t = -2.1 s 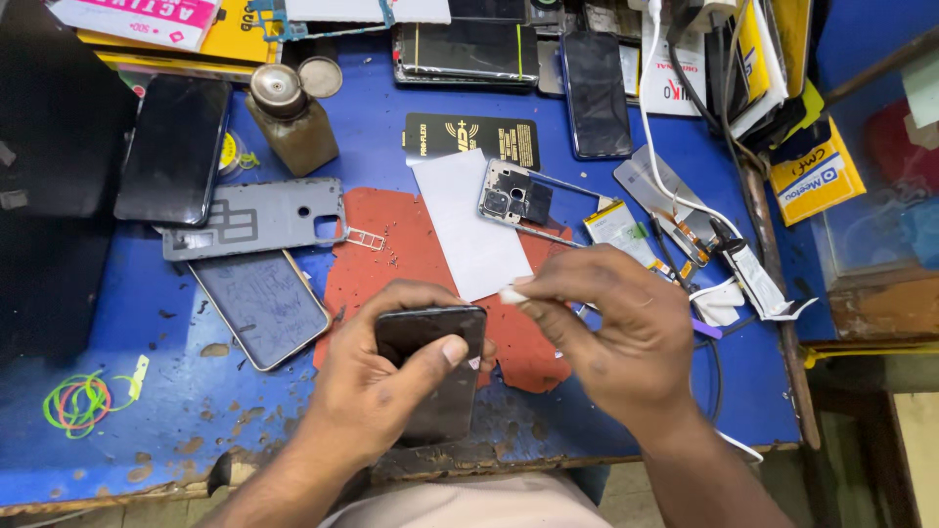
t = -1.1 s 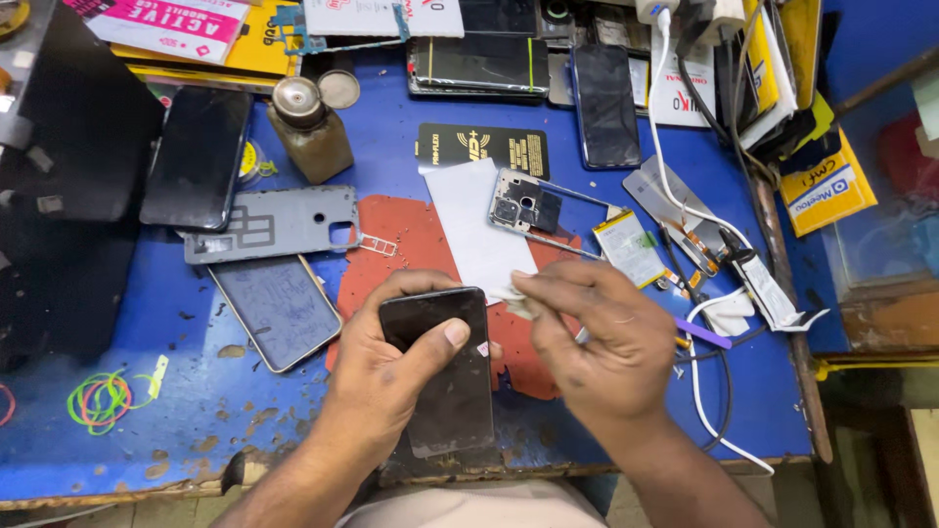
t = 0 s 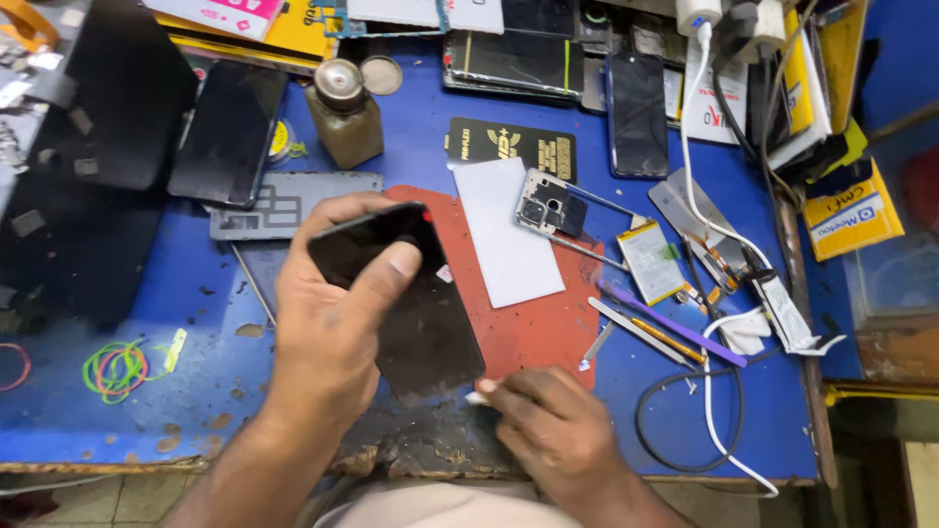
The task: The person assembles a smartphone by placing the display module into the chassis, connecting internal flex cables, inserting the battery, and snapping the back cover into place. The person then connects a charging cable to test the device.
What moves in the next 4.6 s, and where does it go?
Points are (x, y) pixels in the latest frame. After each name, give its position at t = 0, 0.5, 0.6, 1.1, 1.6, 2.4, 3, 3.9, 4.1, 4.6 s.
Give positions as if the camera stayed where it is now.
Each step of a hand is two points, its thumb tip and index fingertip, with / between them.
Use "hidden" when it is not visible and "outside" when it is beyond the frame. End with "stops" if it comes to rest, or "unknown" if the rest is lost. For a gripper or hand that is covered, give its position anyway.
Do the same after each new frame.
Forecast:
black smartphone with open back: (401, 304) (502, 363) (512, 361) (449, 364) (484, 353) (730, 297) (558, 331) (478, 354) stops
small white cleaning cloth: (478, 395) (553, 330) (519, 336) (644, 308) (667, 340) stops
white rectangular sheet: (508, 232) (508, 232) (508, 232) (508, 232) (508, 232) (513, 236) (477, 351) (456, 323) stops
left hand: (409, 258)/(391, 215) (527, 355)/(545, 327) (535, 367)/(550, 335) (469, 328)/(483, 301) (500, 316)/(507, 279) (489, 311)/(500, 293) (386, 361)/(408, 326) (423, 399)/(431, 361) (426, 399)/(436, 362) (425, 404)/(437, 370)
right hand: (507, 412)/(498, 381) (574, 332)/(586, 309) (540, 335)/(542, 311) (654, 299)/(650, 280) (518, 392)/(512, 366) (730, 341)/(743, 309) (607, 356)/(609, 333) (494, 391)/(492, 355) (470, 400)/(463, 354) (477, 388)/(474, 368)

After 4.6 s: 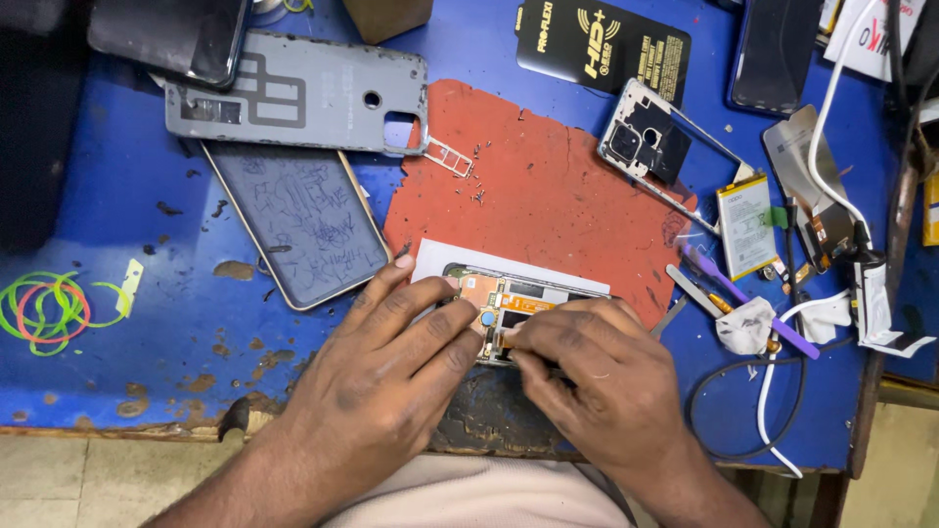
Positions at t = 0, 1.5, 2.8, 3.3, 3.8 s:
left hand: (455, 370)/(474, 333) (451, 388)/(479, 341) stops
right hand: (516, 355)/(521, 337) (514, 373)/(512, 347) (578, 369)/(549, 349) (582, 371)/(542, 349) (578, 365)/(537, 345)

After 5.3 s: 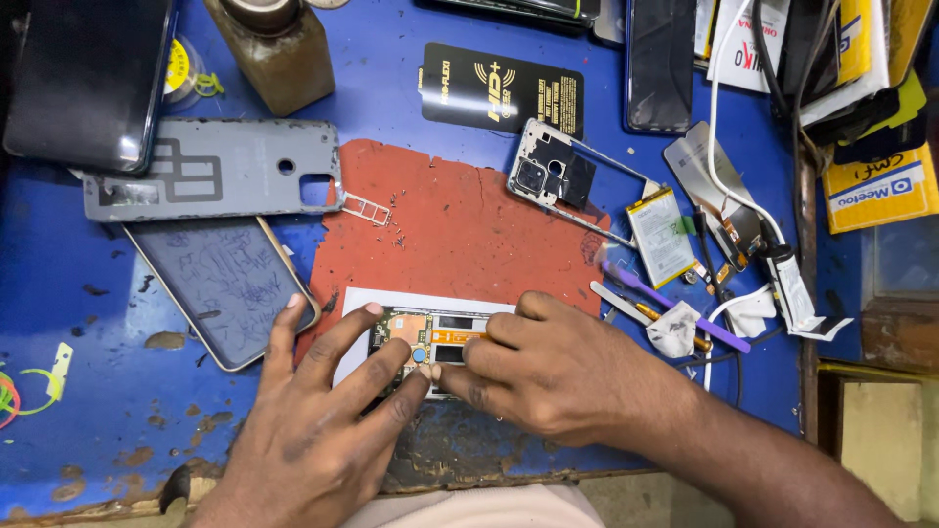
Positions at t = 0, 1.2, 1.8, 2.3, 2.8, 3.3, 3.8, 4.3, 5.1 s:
right hand: (483, 401)/(445, 366) (491, 397)/(445, 370) (478, 404)/(443, 373) (487, 398)/(443, 364) (491, 394)/(450, 373) (604, 374)/(587, 348) (507, 406)/(475, 373) (483, 411)/(448, 373) (478, 412)/(440, 368)

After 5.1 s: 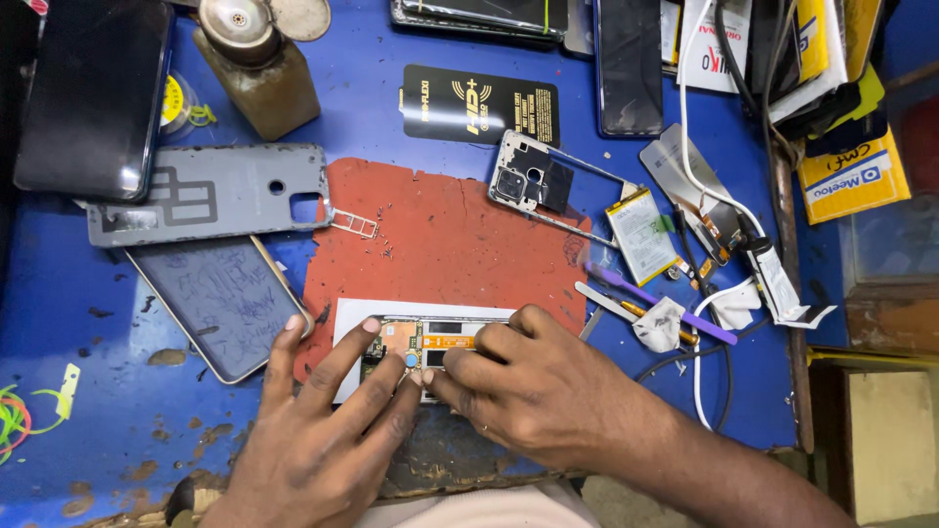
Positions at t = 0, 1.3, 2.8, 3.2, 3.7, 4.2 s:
silver phone battery with yellow edges: (643, 236) (643, 236) (643, 236) (643, 236) (639, 230) (700, 224)
right hand: (471, 415)/(433, 374) (460, 426)/(434, 381) (468, 431)/(465, 406) (719, 239)/(738, 208) (623, 253)/(644, 204) (703, 226)/(693, 204)

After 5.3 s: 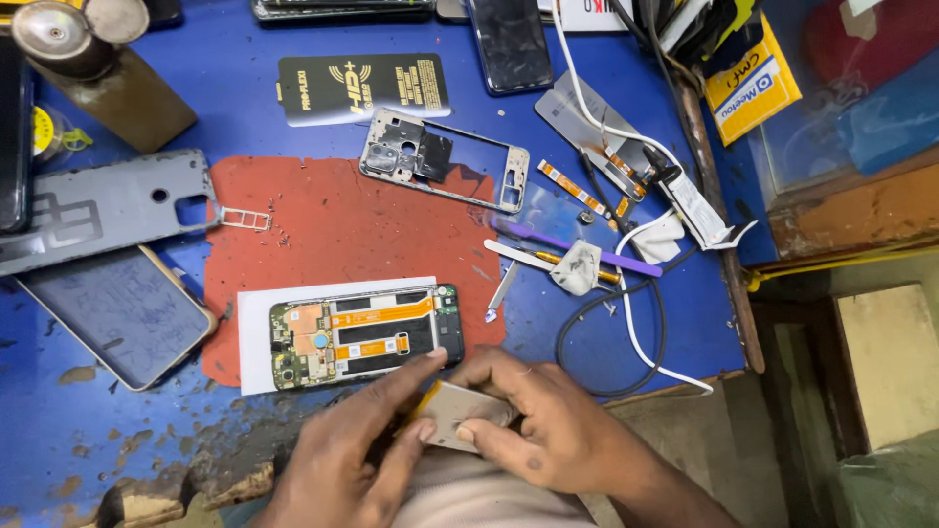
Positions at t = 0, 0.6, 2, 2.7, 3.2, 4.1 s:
small white cleaning cloth: (577, 267) (569, 265) (610, 248) stops
silver phone battery with yellow edges: (462, 417) (462, 390) (563, 364) (562, 359) (556, 365) (564, 369)
thin gold-handled tool: (552, 260) (552, 260) (626, 360) (577, 383) (591, 366) (611, 399)
left hand: (425, 431)/(427, 358) (434, 428)/(435, 359) (536, 413)/(536, 329) (540, 422)/(543, 330) stops
right hand: (476, 433)/(463, 392) (600, 281)/(593, 253) (581, 373)/(593, 357) (565, 379)/(576, 367) (569, 372)/(582, 358) (588, 393)/(601, 381)

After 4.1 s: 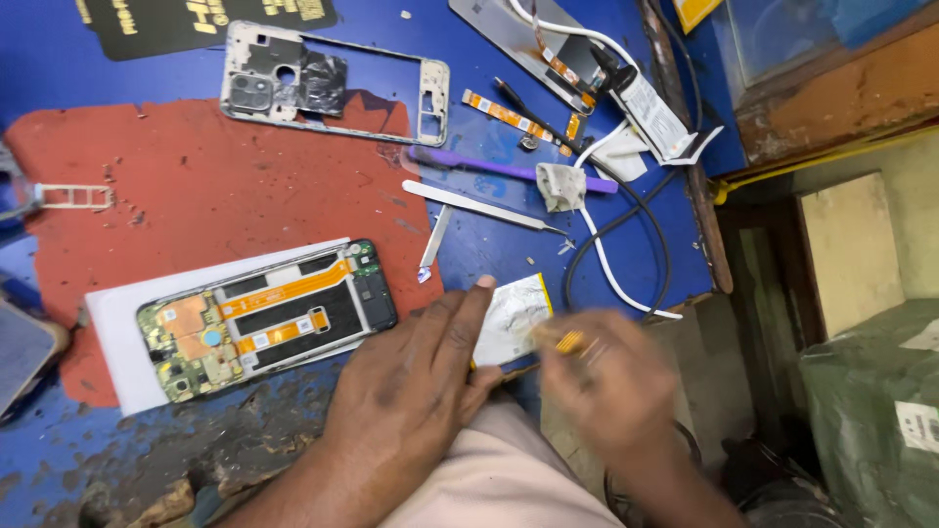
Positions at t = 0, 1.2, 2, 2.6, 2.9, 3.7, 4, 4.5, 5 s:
black smartphone with open back: (266, 320) (266, 320) (266, 320) (266, 320) (266, 320) (283, 308) stops
silver phone battery with yellow edges: (509, 320) (414, 290) (352, 299) (333, 308) (320, 302) (330, 294) (323, 296) (321, 300) (314, 303)
thin gold-handled tool: (569, 342) (563, 239) stops
left hand: (499, 381)/(482, 282) (408, 314)/(400, 301) (354, 307)/(357, 277) (347, 313)/(357, 296) (333, 309)/(344, 286) (254, 373)/(208, 302) (264, 376)/(215, 295) (268, 379)/(232, 300) (263, 382)/(229, 297)
right hand: (546, 335)/(558, 321) (437, 317)/(439, 274) (366, 345)/(349, 239) (350, 356)/(323, 262) (353, 355)/(321, 265) (378, 344)/(327, 276) (369, 346)/(313, 279) (368, 348)/(313, 284) (354, 351)/(316, 298)

